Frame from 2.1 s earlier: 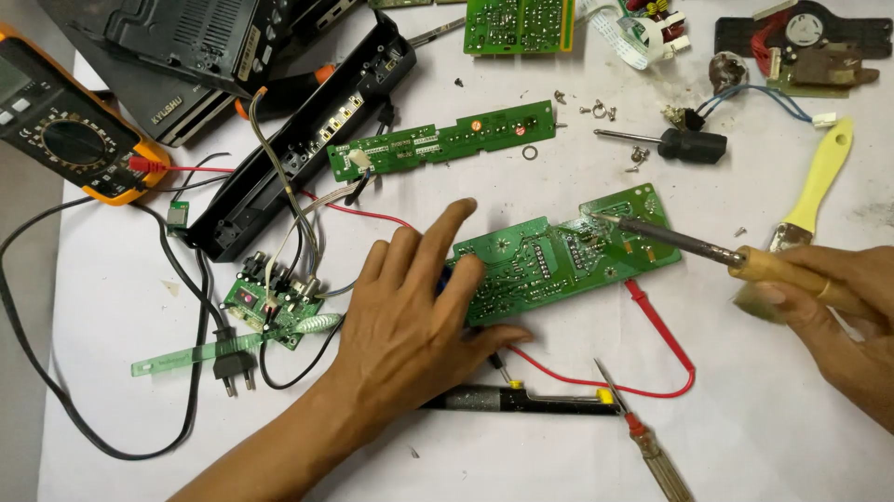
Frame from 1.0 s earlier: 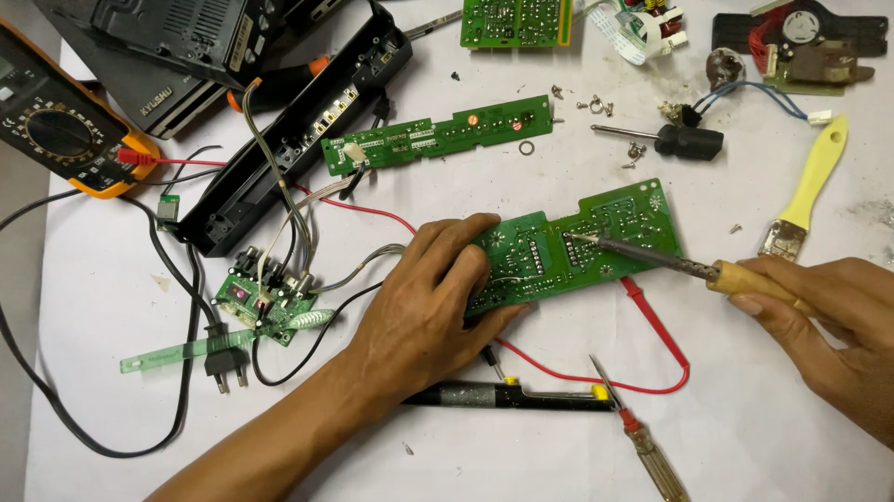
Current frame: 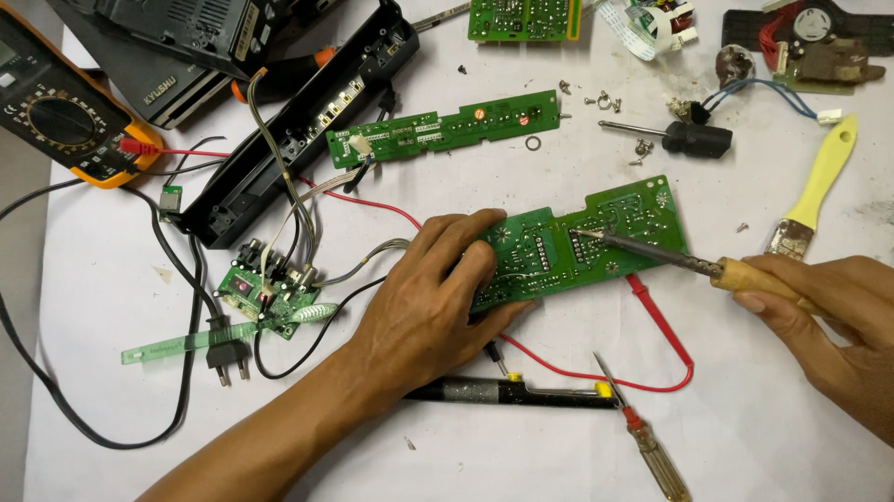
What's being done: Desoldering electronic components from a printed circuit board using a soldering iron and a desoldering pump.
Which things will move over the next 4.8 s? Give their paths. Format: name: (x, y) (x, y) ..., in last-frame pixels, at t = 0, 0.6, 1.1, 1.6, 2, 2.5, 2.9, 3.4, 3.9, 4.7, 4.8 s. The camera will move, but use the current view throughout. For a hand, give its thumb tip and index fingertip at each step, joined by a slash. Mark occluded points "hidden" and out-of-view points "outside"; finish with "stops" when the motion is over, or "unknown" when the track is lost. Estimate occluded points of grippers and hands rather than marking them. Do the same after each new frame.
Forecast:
wooden-handled soldering iron: (719, 272) (727, 278) (730, 284) (762, 272) (757, 273) (748, 272) (746, 274) (750, 279) (743, 279) (742, 269) (726, 256)
wide green notched circuit board: (564, 247) (572, 245) (575, 246) (573, 250) (557, 251) (548, 260) (549, 257) stops
blue solder wire spool: hidden hidden hidden hidden hidden hidden hidden hidden (457, 269) (413, 242) (406, 242)
left hand: (529, 294)/(481, 273) (538, 297)/(484, 280) (543, 300)/(484, 283) (537, 297)/(486, 279) (521, 292)/(468, 275) (507, 296)/(460, 272) (510, 315)/(456, 273) (471, 287)/(461, 270) (494, 258)/(512, 252) (479, 226)/(466, 235) (477, 229)/(464, 234)
right hand: (752, 300)/(750, 261) (762, 307)/(758, 265) (764, 316)/(761, 272) (794, 294)/(765, 270) (786, 301)/(779, 263) (781, 300)/(778, 261) (784, 306)/(782, 260) (786, 310)/(783, 260) (777, 307)/(777, 264) (775, 300)/(778, 251) (767, 295)/(771, 248)

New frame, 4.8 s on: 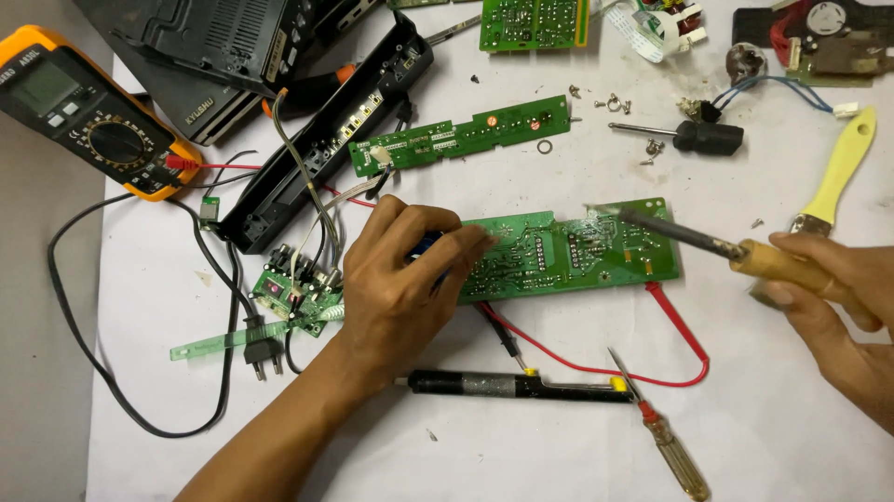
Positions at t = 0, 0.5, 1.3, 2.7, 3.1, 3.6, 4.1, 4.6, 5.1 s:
wooden-handled soldering iron: (739, 254) (748, 222) (742, 260) (727, 258) stops
left hand: (491, 232)/(478, 237) (473, 237)/(482, 225) (517, 216)/(518, 226) stops
right hand: (780, 292)/(785, 246) (817, 248)/(811, 210) (826, 279)/(820, 257) (809, 277)/(795, 255) stops

